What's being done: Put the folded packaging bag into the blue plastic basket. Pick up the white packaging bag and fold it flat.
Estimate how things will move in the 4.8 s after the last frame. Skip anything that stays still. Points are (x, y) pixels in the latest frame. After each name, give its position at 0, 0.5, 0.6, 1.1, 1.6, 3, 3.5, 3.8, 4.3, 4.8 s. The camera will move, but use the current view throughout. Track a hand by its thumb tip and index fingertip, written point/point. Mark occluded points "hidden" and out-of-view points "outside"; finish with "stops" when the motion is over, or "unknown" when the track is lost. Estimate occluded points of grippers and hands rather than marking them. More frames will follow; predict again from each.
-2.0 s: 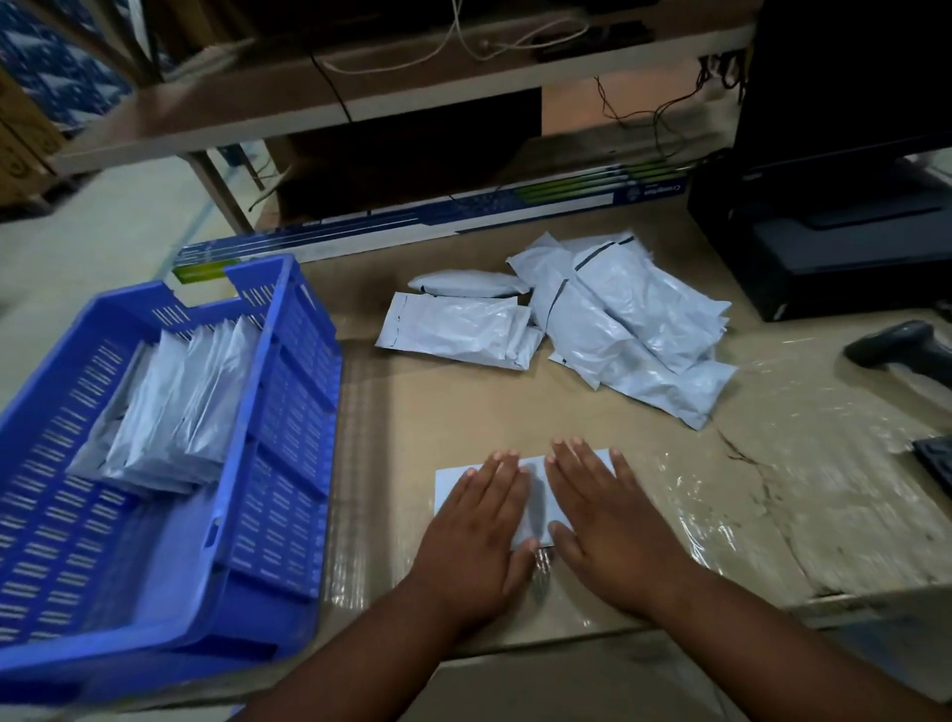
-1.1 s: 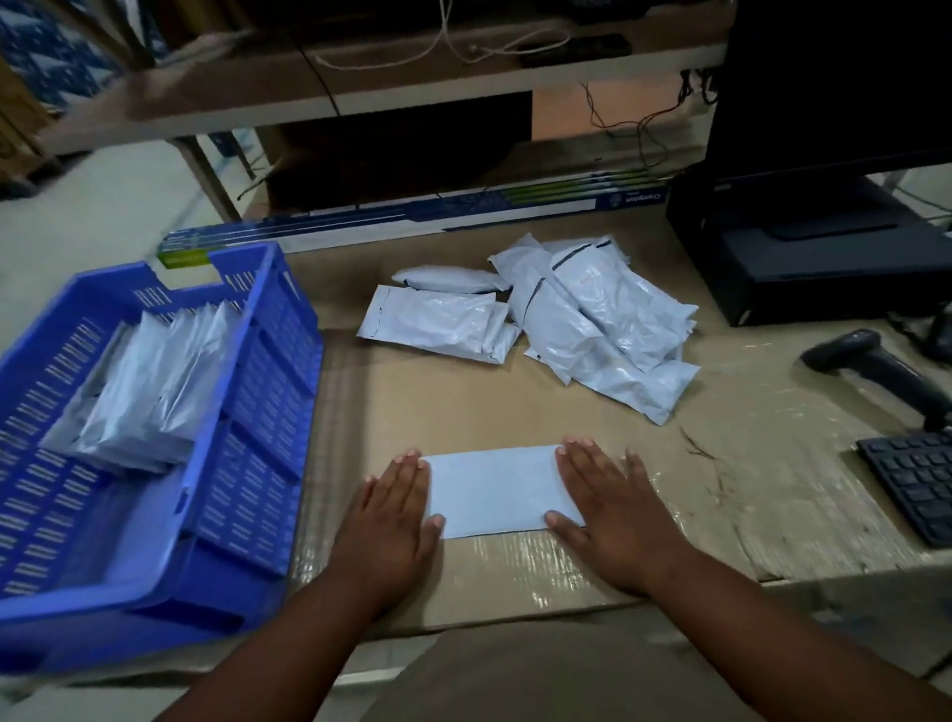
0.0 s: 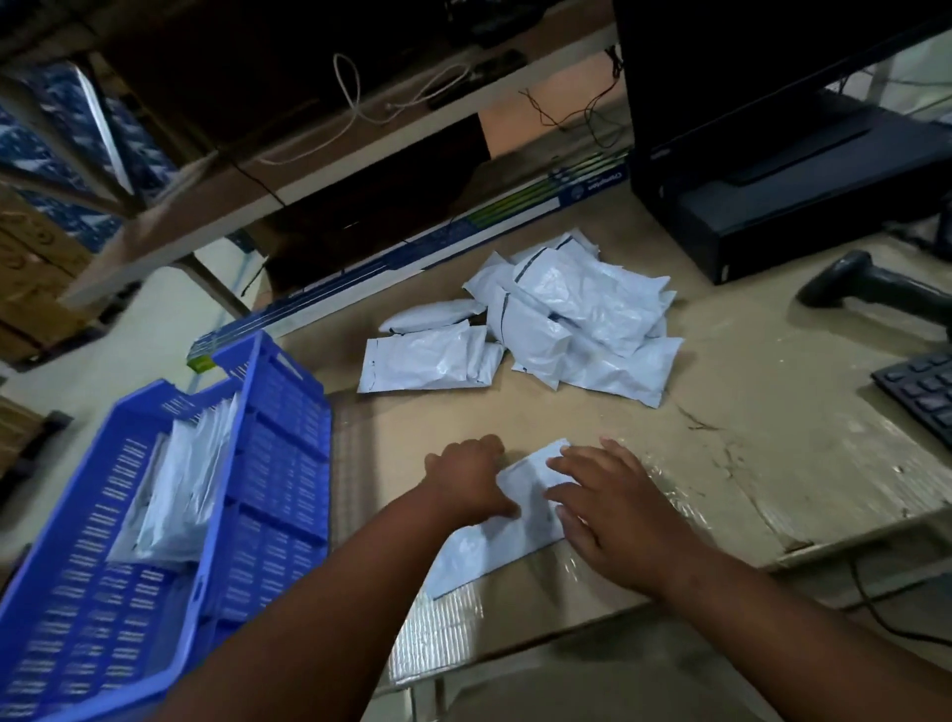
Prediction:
white packaging bag: (498, 521) (388, 460) (326, 438) (166, 433) (249, 465) (222, 449) stops
white packaging bag: (418, 359) (418, 359) (418, 359) (418, 359) (418, 359) (414, 357) (477, 444) (550, 532) (536, 513) (544, 519)
left hand: (518, 510)/(501, 459) (384, 420)/(365, 434) (328, 396)/(310, 411) (154, 390)/(134, 405) (229, 436)/(227, 428) (346, 397)/(336, 391) (439, 448)/(428, 405) (493, 488)/(498, 486) (559, 505)/(543, 465) (564, 500)/(547, 458)
right hand: (565, 508)/(551, 499) (407, 481)/(397, 460) (345, 467)/(336, 430) (177, 448)/(197, 409) (211, 457)/(220, 433) (449, 377)/(436, 362) (496, 416)/(469, 400) (580, 449)/(572, 455) (579, 474)/(563, 446) (577, 487)/(558, 446)

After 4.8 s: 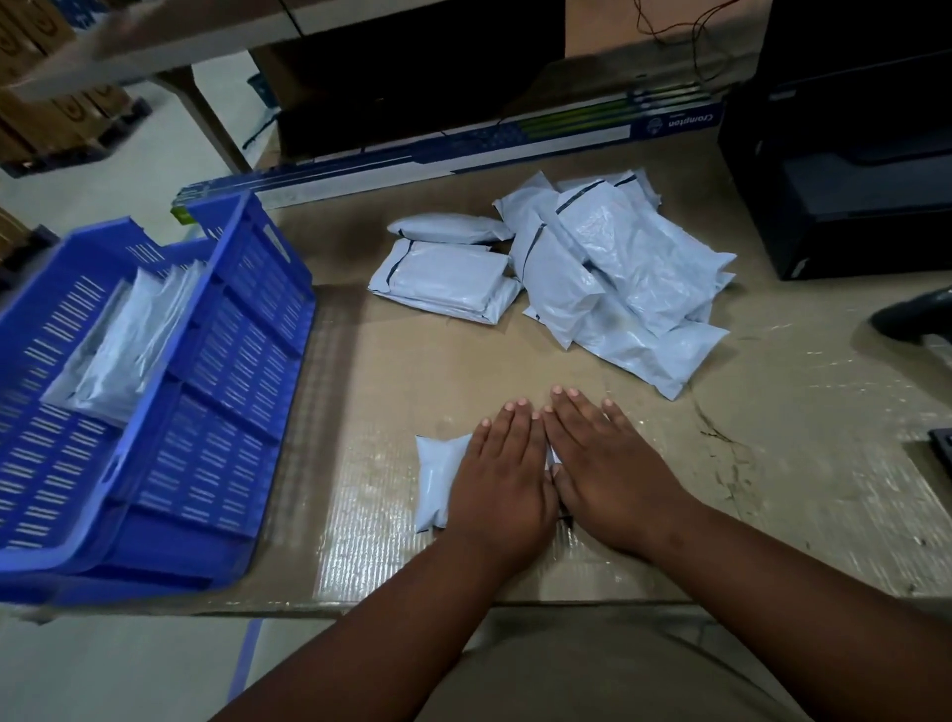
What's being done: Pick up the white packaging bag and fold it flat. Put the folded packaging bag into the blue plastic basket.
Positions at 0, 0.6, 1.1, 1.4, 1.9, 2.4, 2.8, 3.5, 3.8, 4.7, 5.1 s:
white packaging bag: (513, 479) (521, 476) (522, 467) (518, 471) (519, 475) (504, 473) (530, 468) (521, 470) (523, 468) (527, 467) (536, 459)
left hand: (542, 471)/(537, 421) (543, 468)/(533, 414) (525, 488)/(507, 427) (509, 474)/(501, 423) (491, 477)/(470, 421) (462, 492)/(442, 433) (466, 514)/(451, 457) (548, 505)/(535, 445) (507, 497)/(505, 439) (473, 499)/(451, 439) (547, 496)/(538, 385)
right hand: (560, 462)/(552, 412) (559, 463)/(552, 412) (522, 460)/(499, 414) (517, 461)/(513, 416) (514, 456)/(509, 407) (506, 468)/(502, 418) (484, 517)/(473, 459) (559, 496)/(558, 434) (514, 496)/(502, 440) (585, 493)/(599, 421) (606, 491)/(603, 438)

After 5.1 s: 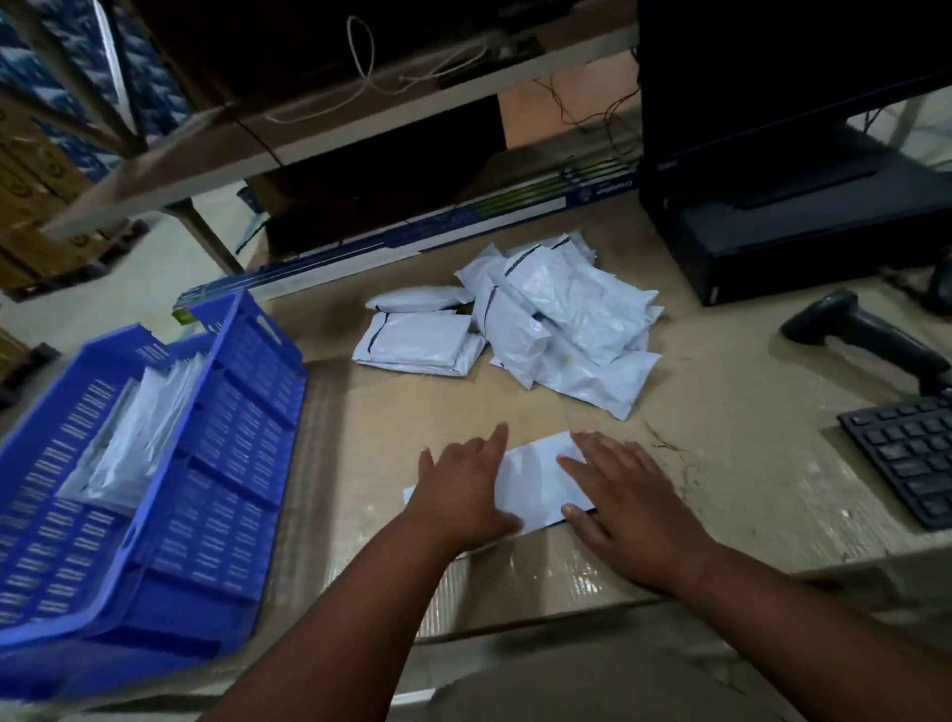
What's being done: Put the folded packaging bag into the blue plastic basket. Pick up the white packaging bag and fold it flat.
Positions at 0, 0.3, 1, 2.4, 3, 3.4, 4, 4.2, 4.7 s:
white packaging bag: (513, 491) (475, 523) (81, 352) (216, 446) (202, 399) (194, 369) (185, 397) stops
left hand: (521, 520)/(502, 422) (495, 484)/(478, 471) (160, 278)/(146, 269) (240, 409)/(250, 366) unknown
right hand: (569, 505)/(564, 461) (530, 495)/(520, 478) (185, 319)/(160, 301) (172, 391)/(203, 408) (181, 391)/(217, 406) (176, 386)/(196, 396) (330, 351)/(339, 351) (416, 363)/(420, 337) (449, 350)/(442, 342)

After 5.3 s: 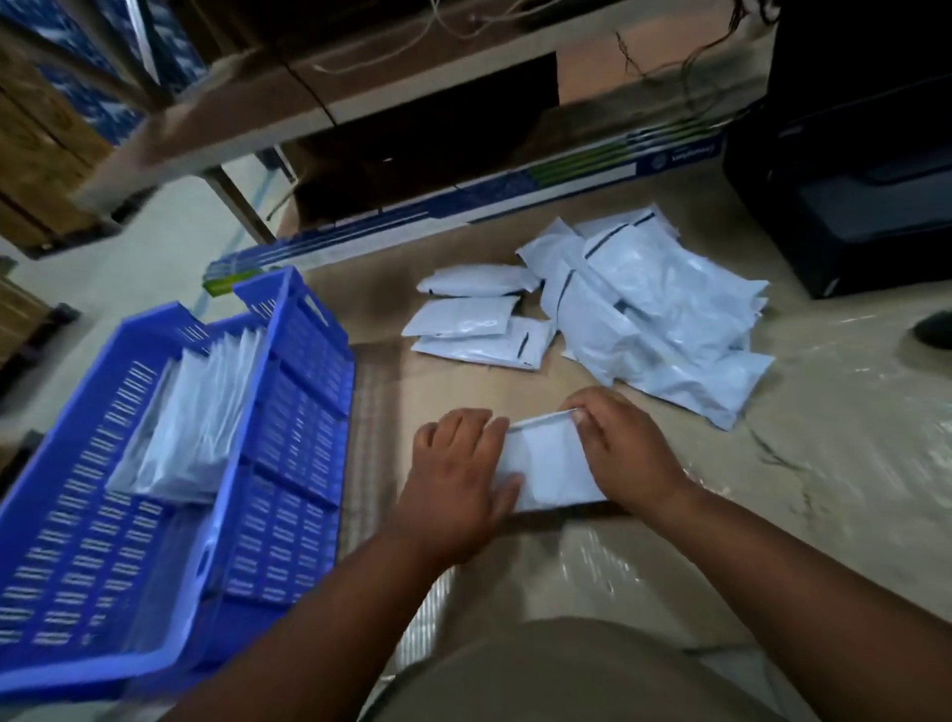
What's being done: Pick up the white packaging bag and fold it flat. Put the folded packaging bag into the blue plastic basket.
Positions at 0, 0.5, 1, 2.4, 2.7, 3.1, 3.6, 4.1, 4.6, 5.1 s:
white packaging bag: (533, 464) (553, 516) (554, 518) (535, 505) (556, 498) (550, 501) (550, 500) (552, 507) (550, 509) (541, 521)
left hand: (516, 476)/(501, 426) (565, 529)/(565, 472) (583, 522)/(572, 468) (522, 543)/(487, 478) (519, 575)/(498, 507) (576, 541)/(561, 482) (550, 528)/(547, 476) (535, 521)/(514, 465) (542, 522)/(514, 430) (557, 527)/(514, 487)
right hand: (582, 413)/(570, 414) (605, 485)/(592, 458) (594, 517)/(591, 465) (544, 517)/(529, 456) (538, 562)/(522, 499) (595, 528)/(583, 464) (558, 517)/(535, 467) (567, 505)/(553, 443) (594, 527)/(577, 461) (590, 537)/(589, 534)

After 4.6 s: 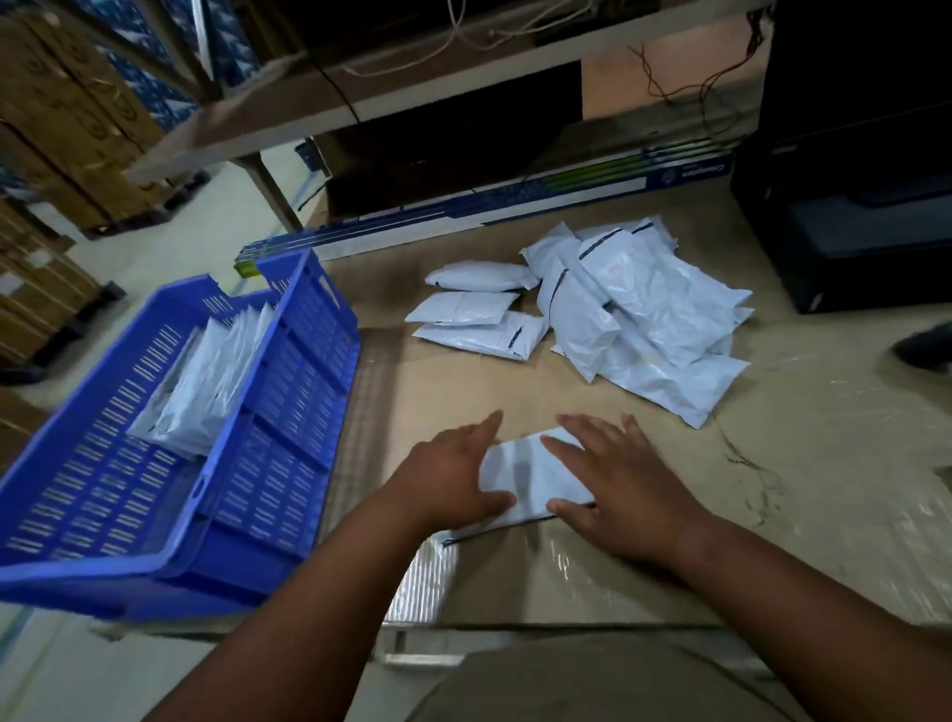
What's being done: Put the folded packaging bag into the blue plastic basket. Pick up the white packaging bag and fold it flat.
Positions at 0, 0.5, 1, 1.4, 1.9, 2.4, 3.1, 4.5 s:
white packaging bag: (516, 484) (508, 495) (406, 422) (224, 300) (221, 332) (258, 380) (250, 362) (250, 362)
white packaging bag: (483, 336) (483, 336) (483, 336) (483, 336) (483, 336) (483, 336) (483, 336) (515, 465)
left hand: (509, 496)/(494, 412) (523, 502)/(489, 465) (420, 418)/(396, 408) (257, 292)/(224, 287) (235, 328)/(226, 326) (264, 352)/(267, 341) (276, 285)/(268, 277) (461, 474)/(460, 448)
right hand: (555, 502)/(547, 443) (551, 513)/(552, 512) (424, 435)/(417, 432) (266, 317)/(264, 318) (254, 345)/(265, 346) (258, 348)/(266, 350) (285, 316)/(300, 324) (564, 466)/(556, 426)

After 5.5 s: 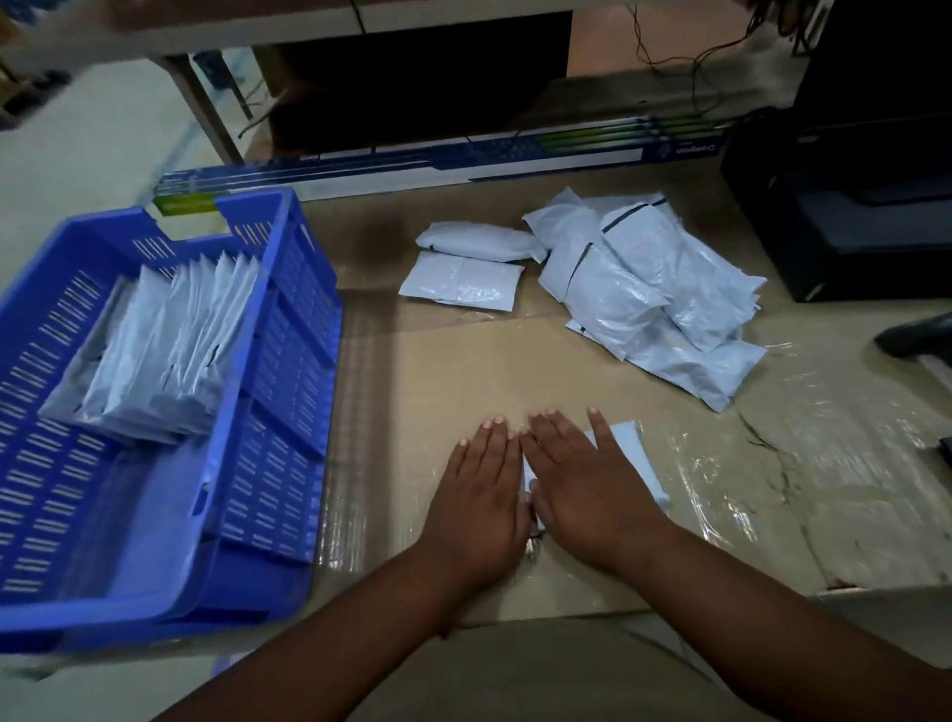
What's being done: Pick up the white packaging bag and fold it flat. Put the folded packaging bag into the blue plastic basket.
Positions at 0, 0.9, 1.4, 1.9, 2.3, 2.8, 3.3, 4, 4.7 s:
white packaging bag: (573, 479) (556, 480) (562, 477) (570, 468) (576, 465) (569, 466) (566, 462) (573, 459) (547, 467)
left hand: (521, 488)/(510, 436) (576, 473)/(564, 418) (589, 474)/(576, 419) (609, 525)/(586, 446) (599, 527)/(554, 438) (550, 538)/(498, 461) (550, 502)/(513, 439) (536, 480)/(504, 421) (569, 434)/(529, 422)
right hand: (538, 482)/(530, 438) (596, 461)/(597, 417) (606, 459)/(606, 415) (610, 516)/(603, 442) (608, 518)/(598, 440) (552, 525)/(526, 469) (592, 502)/(594, 424) (615, 494)/(618, 416) (619, 463)/(627, 469)

